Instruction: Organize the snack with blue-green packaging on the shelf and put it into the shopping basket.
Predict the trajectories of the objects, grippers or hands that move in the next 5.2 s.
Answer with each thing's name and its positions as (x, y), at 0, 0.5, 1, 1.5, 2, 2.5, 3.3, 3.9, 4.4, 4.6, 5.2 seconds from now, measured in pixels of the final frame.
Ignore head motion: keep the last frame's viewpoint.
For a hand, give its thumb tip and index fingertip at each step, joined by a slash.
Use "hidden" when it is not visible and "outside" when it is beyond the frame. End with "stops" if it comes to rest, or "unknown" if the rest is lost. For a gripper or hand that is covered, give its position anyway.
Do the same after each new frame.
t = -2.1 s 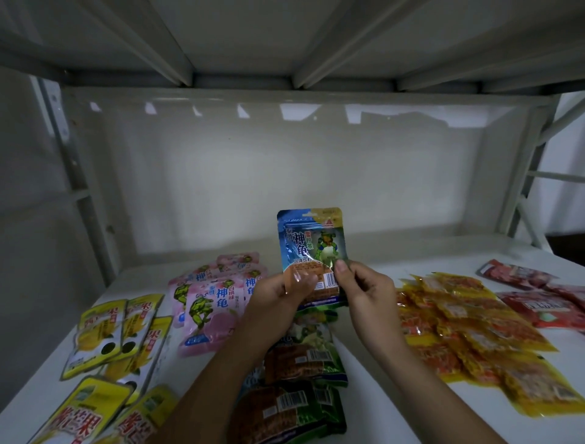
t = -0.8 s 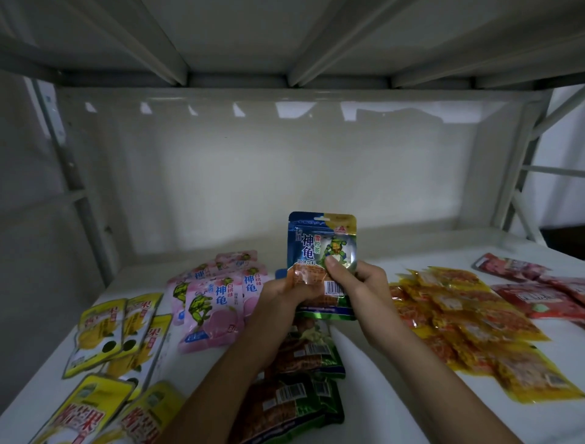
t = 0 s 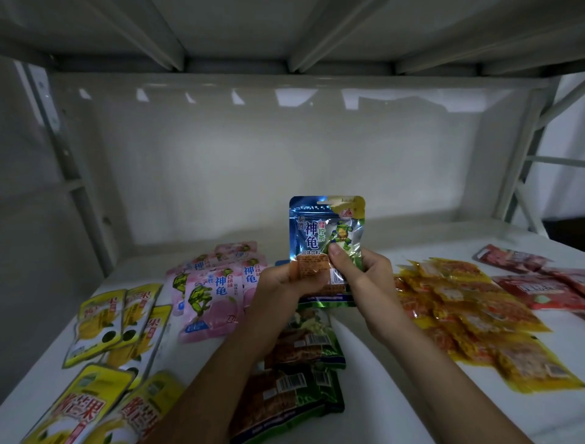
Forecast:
blue-green snack pouch with hang hole: (326, 249) (320, 253) (307, 262) (313, 281) (340, 263) (314, 301) (292, 316) stops
blue-green snack pouch with hang hole: hidden hidden hidden hidden (289, 264) (292, 262) (296, 259) (309, 227) (308, 241) (305, 234) (293, 246)
left hand: (325, 276)/(329, 268) (312, 268)/(313, 265) (300, 253)/(304, 256) (297, 251)/(305, 252) (323, 277)/(327, 284) (283, 264)/(281, 262) (291, 278)/(278, 275) (301, 251)/(300, 246) (302, 266)/(299, 272) (301, 250)/(307, 269) (282, 258)/(292, 257)
right hand: (329, 241)/(323, 259) (332, 246)/(323, 256) (317, 260)/(308, 265) (322, 247)/(349, 291) (352, 233)/(343, 259) (324, 277)/(326, 259) (310, 269)/(323, 269) (326, 234)/(324, 232) (315, 248)/(320, 267) (312, 241)/(310, 252) (299, 248)/(301, 273)

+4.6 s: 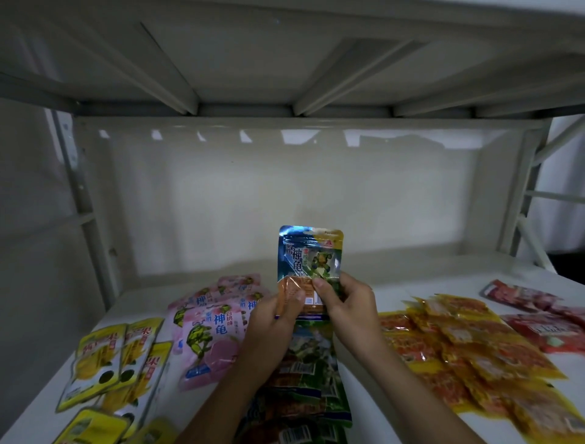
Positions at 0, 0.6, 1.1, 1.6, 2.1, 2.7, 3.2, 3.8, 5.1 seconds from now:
blue-green snack pouch with hang hole: (309, 271) (297, 283) (293, 282) (302, 277) (303, 271) (295, 271) (299, 273) stops
left hand: (305, 288)/(311, 306) (286, 295)/(295, 294) (282, 295)/(291, 297) (291, 299)/(296, 296) (298, 295)/(288, 297) (297, 287)/(311, 290) (291, 293)/(293, 292) (294, 292)/(299, 296) (292, 295)/(299, 292)
right hand: (316, 278)/(314, 289) (304, 286)/(305, 311) (306, 287)/(304, 303) (305, 293)/(310, 304) (311, 279)/(313, 293) (307, 297)/(305, 285) (311, 287)/(313, 297) (308, 293)/(324, 305) (305, 292)/(301, 288)

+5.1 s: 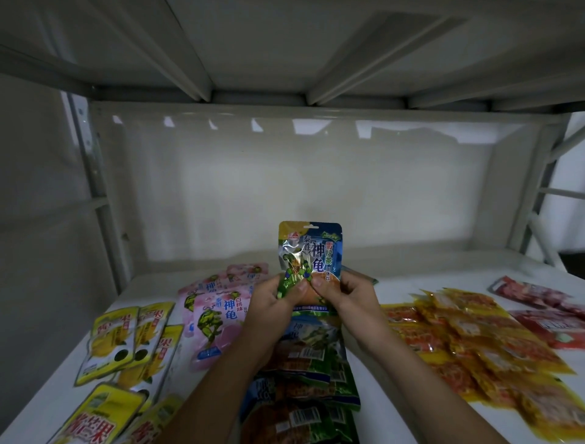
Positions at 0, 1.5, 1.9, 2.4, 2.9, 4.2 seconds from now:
blue-green snack pouch with hang hole: (310, 265) (331, 256) (335, 259) (328, 266) (323, 269) (307, 287)
right hand: (315, 280)/(311, 277) (324, 269)/(316, 275) (323, 280)/(314, 281) (317, 286)/(313, 284) (315, 279)/(313, 290) (314, 277)/(313, 284)

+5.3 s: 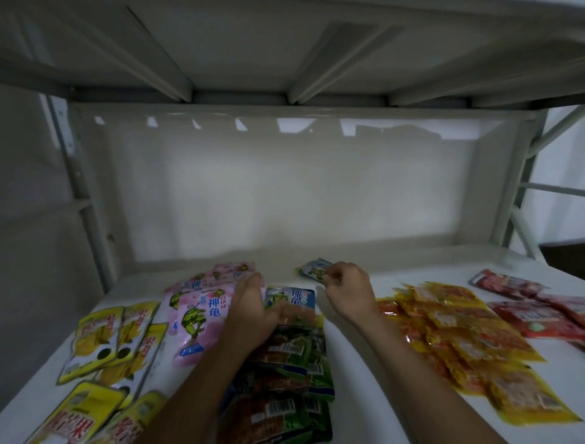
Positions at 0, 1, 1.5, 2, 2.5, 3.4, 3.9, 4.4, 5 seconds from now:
small blue-green snack packet: (319, 270) (323, 280) (296, 267) (304, 278) (320, 272) (317, 273) (316, 285) (199, 348) hidden
left hand: (283, 299)/(261, 277) (306, 285)/(303, 299) (288, 254)/(292, 256) (295, 260)/(300, 259) (311, 276)/(313, 278) (304, 279)/(307, 286) (302, 286)/(306, 285) (178, 372)/(190, 373) unknown
right hand: (330, 278)/(327, 276) (336, 281)/(340, 277) (312, 265)/(307, 270) (315, 259)/(320, 278) (331, 252)/(324, 263) (328, 250)/(324, 266) (327, 259)/(324, 279) (208, 298)/(216, 330) unknown

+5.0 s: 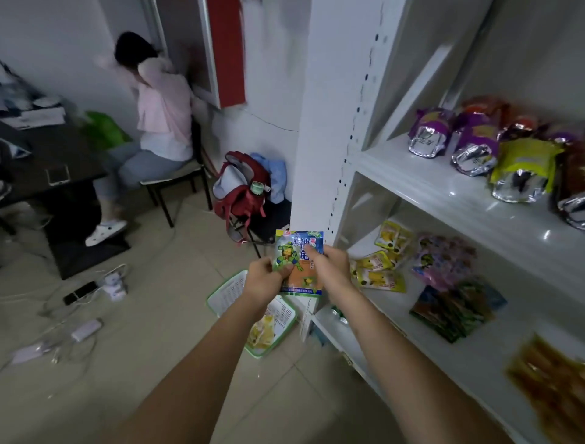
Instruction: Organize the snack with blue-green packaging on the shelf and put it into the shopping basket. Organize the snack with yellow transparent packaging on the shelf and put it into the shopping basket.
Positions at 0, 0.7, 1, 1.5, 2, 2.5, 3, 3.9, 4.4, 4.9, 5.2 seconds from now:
small blue-green snack packet: (298, 263) (239, 258) (235, 245) (234, 223) (242, 222) (247, 269) (254, 314) (251, 290) hidden hidden hidden
left hand: (291, 267)/(289, 270) (229, 260)/(224, 264) (227, 245)/(224, 248) (227, 223)/(224, 224) (237, 224)/(234, 223) (243, 272)/(239, 270) (249, 314)/(247, 314) (248, 293)/(247, 287) (260, 240)/(259, 244) (335, 252)/(345, 254) (379, 288)/(392, 284)
right hand: (305, 247)/(306, 261) (244, 249)/(246, 256) (239, 237)/(242, 243) (236, 217)/(239, 223) (246, 217)/(246, 220) (250, 267)/(250, 268) (256, 315)/(259, 315) (255, 292)/(264, 292) (273, 241)/(284, 250) (352, 261)/(370, 278) (391, 309)/(428, 326)

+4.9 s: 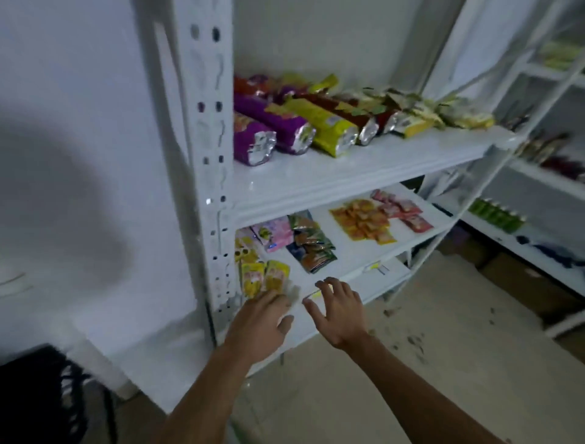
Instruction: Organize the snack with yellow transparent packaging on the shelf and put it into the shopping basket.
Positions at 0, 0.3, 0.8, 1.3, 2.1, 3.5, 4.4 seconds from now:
left hand: (290, 312)/(288, 301) (353, 285)/(342, 272) (419, 253)/(403, 246) (410, 234)/(398, 232) (418, 222)/(418, 227) (387, 218)/(382, 216) (386, 223)/(384, 223)
right hand: (307, 298)/(317, 289) (376, 285)/(381, 265) (431, 270)/(433, 267) (429, 238)/(427, 240) (436, 232)/(434, 239) (386, 216)/(382, 218) (387, 225)/(387, 224)

